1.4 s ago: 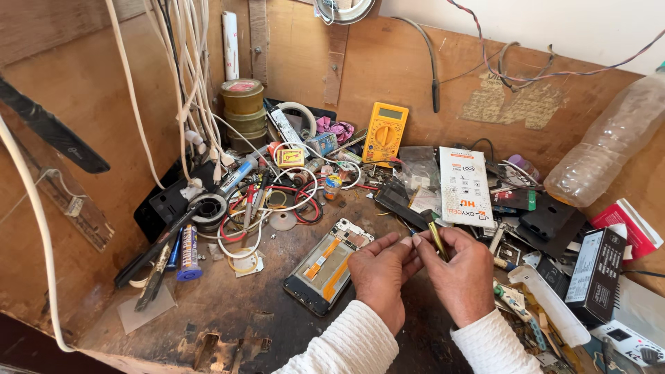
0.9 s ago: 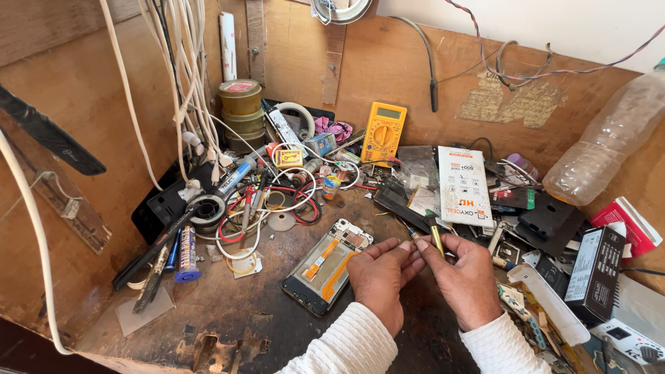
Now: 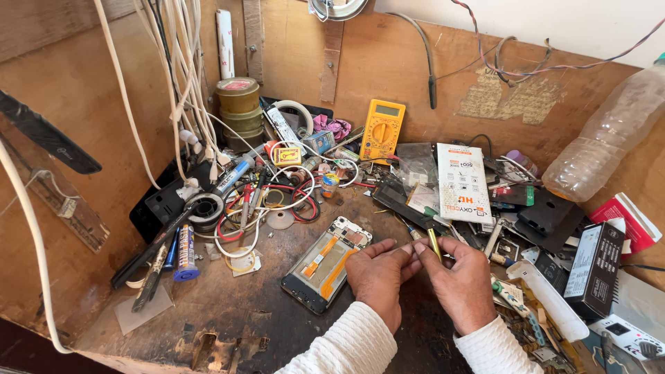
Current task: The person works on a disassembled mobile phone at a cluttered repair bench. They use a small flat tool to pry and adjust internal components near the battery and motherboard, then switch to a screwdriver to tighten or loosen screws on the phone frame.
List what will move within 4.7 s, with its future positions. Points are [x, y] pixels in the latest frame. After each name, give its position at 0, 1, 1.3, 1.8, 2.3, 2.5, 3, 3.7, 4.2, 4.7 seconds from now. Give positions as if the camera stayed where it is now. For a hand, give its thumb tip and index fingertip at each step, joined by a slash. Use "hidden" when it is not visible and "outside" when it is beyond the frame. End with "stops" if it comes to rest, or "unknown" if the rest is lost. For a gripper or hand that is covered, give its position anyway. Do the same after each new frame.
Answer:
gold precision screwdriver with black cap: [434, 243] [461, 222] [458, 228] [456, 230] [456, 230] [456, 230] [458, 234] [461, 234] [465, 233] [469, 238]
right hand: [420, 249]/[421, 246] [463, 218]/[476, 206] [457, 224]/[482, 197] [455, 226]/[478, 198] [451, 226]/[476, 197] [448, 227]/[475, 198] [442, 232]/[473, 214] [448, 231]/[479, 212] [459, 227]/[492, 208] [449, 230]/[452, 223]

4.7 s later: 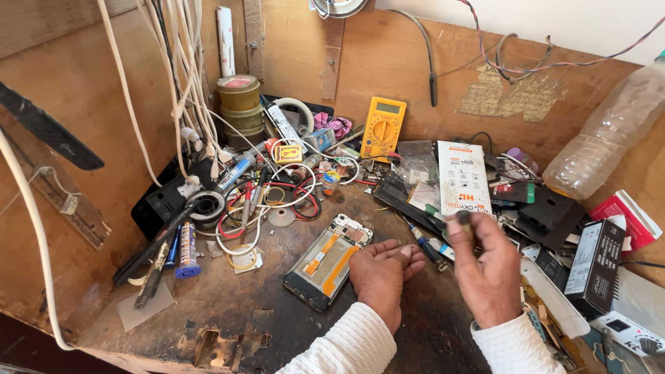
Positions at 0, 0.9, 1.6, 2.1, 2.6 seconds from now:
gold precision screwdriver with black cap: [470, 235] [439, 249] [437, 241] [417, 233] [404, 232]
left hand: [408, 247]/[397, 242] [408, 251]/[399, 242] [385, 230]/[381, 226] [362, 218]/[356, 222] [365, 225]/[354, 223]
right hand: [450, 227]/[453, 220] [422, 249]/[438, 250] [419, 242]/[426, 241] [400, 237]/[409, 237] [387, 235]/[399, 233]

